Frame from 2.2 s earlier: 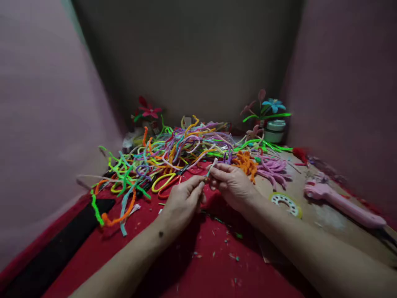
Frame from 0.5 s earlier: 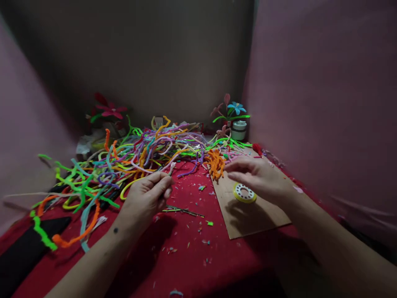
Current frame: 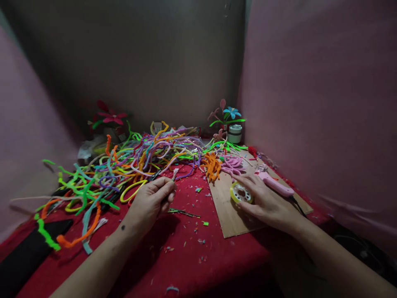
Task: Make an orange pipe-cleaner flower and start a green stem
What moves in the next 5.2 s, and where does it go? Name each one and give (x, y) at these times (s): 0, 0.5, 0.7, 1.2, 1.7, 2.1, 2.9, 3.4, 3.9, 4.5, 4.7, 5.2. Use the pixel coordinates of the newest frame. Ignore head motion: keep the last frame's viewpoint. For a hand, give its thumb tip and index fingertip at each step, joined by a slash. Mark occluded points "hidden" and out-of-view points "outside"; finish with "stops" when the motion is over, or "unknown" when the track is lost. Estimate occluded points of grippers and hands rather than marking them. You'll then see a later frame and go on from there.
green wire stem with white stamens: (173, 180) (172, 200) (162, 202) (160, 199) (165, 199) (169, 197) (181, 192) (182, 187) (183, 183) (179, 194) (179, 196) (180, 190)
yellow tape roll: (241, 195) (208, 195) (196, 196) (191, 196) hidden hidden hidden hidden hidden (190, 198) (189, 198) (192, 195)
left hand: (177, 183)/(171, 195) (178, 187)/(183, 197) (173, 183)/(177, 190) (168, 181)/(173, 187) (173, 183)/(177, 188) (177, 186)/(178, 195) (181, 196)/(183, 208) (181, 197)/(185, 186) (177, 193)/(187, 186) (181, 191)/(185, 190) (182, 193)/(186, 193) (184, 193)/(186, 190)
right hand: (240, 200)/(230, 175) (207, 200)/(202, 175) (195, 203)/(187, 177) (193, 202)/(181, 193) (184, 191)/(187, 200) (181, 185)/(183, 192) (182, 193)/(180, 196) (182, 186)/(182, 189) (183, 186)/(179, 191) (182, 189)/(180, 183) (183, 191)/(183, 187) (183, 187)/(185, 184)

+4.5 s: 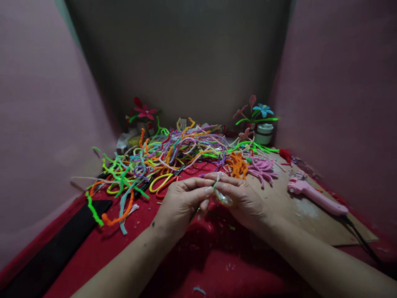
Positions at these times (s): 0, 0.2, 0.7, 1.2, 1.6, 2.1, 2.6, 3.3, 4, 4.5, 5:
green wire stem with white stamens: (211, 191) (211, 194) (210, 187) (207, 182) (207, 182) (207, 184) (208, 182) (210, 185) (212, 180) stops
yellow tape roll: (223, 197) (223, 197) (223, 195) (218, 190) (217, 191) (219, 192) (221, 192) (221, 193) (224, 193) (225, 194) (229, 193)
left hand: (214, 189)/(216, 188) (215, 191)/(217, 192) (215, 191)/(216, 189) (208, 182)/(206, 193) (207, 184)/(211, 196) (209, 185)/(205, 197) (211, 188)/(213, 193) (211, 188)/(215, 199) (213, 189)/(214, 200) (213, 190)/(211, 200) (215, 190)/(211, 197)

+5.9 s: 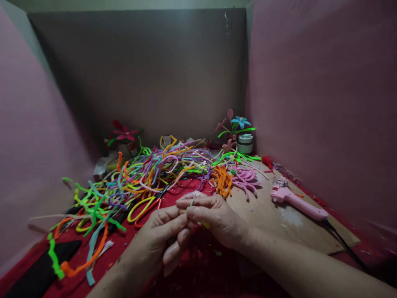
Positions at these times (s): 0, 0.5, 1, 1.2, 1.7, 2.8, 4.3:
green wire stem with white stamens: (189, 207) (186, 208) (185, 208) (180, 222) (186, 210) (186, 208) (186, 215)
left hand: (188, 217)/(188, 234) (186, 220)/(194, 216) (186, 210)/(184, 221) (185, 214)/(188, 218) (186, 221)/(194, 217) (187, 214)/(188, 225) (186, 215)/(192, 220)
right hand: (187, 213)/(179, 206) (186, 209)/(180, 215) (185, 210)/(179, 222) (188, 212)/(183, 223) (185, 209)/(181, 218) (187, 209)/(180, 203) (188, 216)/(181, 210)

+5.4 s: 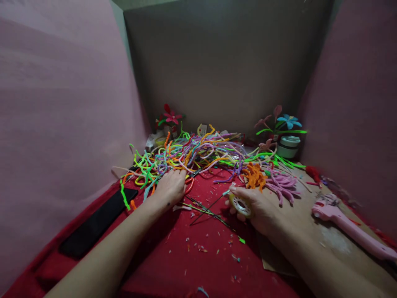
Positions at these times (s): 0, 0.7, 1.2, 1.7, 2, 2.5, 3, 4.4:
green wire stem with white stamens: (212, 204) (211, 206) (218, 199) (219, 198) (221, 196) (218, 196) (217, 195) (217, 184)
scissors with red and yellow handles: (188, 180) (188, 180) (200, 215) (203, 214) (205, 212) (207, 212) (207, 212) (183, 187)
left hand: (185, 183)/(187, 181) (196, 193)/(190, 188) (202, 234)/(201, 231) (208, 233)/(207, 228) (210, 232)/(205, 228) (209, 236)/(207, 228) (209, 226)/(207, 225) (227, 194)/(223, 199)
right hand: (231, 188)/(230, 200) (233, 186)/(229, 198) (233, 185)/(230, 197) (234, 186)/(231, 200) (234, 183)/(231, 197) (234, 186)/(231, 195) (232, 187)/(231, 202) (237, 182)/(226, 193)

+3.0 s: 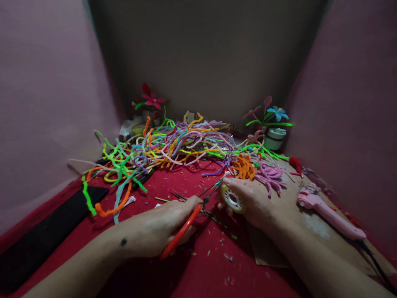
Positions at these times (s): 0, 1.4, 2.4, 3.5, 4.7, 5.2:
green wire stem with white stamens: (207, 191) (209, 179) hidden (204, 183) (229, 189) (225, 206)
yellow tape roll: (233, 199) (233, 198) (229, 186) (266, 220) (276, 218) (276, 218)
scissors with red and yellow handles: (195, 212) (166, 181) stops
left hand: (199, 228)/(196, 228) (221, 191)/(215, 196) (228, 179)/(224, 187) (197, 191)/(195, 196) (237, 195)/(227, 202) (228, 187)/(225, 187)
right hand: (224, 182)/(223, 198) (231, 176)/(218, 189) (224, 189)/(218, 168) (257, 219)/(252, 204) (232, 176)/(231, 190) (228, 186)/(227, 199)

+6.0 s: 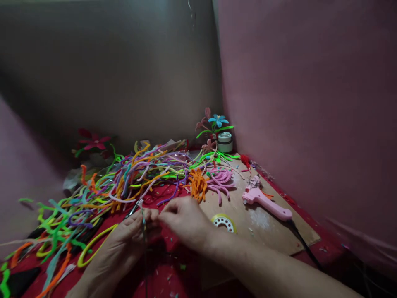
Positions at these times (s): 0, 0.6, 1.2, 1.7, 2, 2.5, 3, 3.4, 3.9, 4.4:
green wire stem with white stamens: (145, 236) (149, 231) (146, 223) (145, 229) (150, 227) (152, 228) (140, 226) (102, 237) (119, 219) (120, 220)
orange pipe-cleaner petal: hidden (197, 180) (172, 198) (161, 220) (163, 220) (165, 221) (155, 216) (117, 199) (138, 202) (136, 204)
pink glue gun: (264, 202) (264, 202) (264, 202) (264, 202) (261, 200) (263, 197) (256, 187) (163, 170) (183, 191) (180, 207)
left hand: (151, 219)/(152, 219) (153, 217)/(155, 221) (152, 226)/(160, 224) (157, 234)/(155, 238) (161, 231)/(159, 230) (162, 230)/(159, 235) (154, 228)/(151, 232) (121, 211)/(119, 212) (135, 213)/(134, 215) (136, 214)/(134, 217)
right hand: (163, 214)/(162, 221) (201, 181)/(197, 176) (173, 202)/(175, 196) (171, 230)/(165, 225) (264, 202)/(259, 183) (267, 203)/(264, 183) (246, 198)/(246, 190) (166, 180)/(163, 188) (180, 196)/(180, 210) (176, 219)/(176, 225)

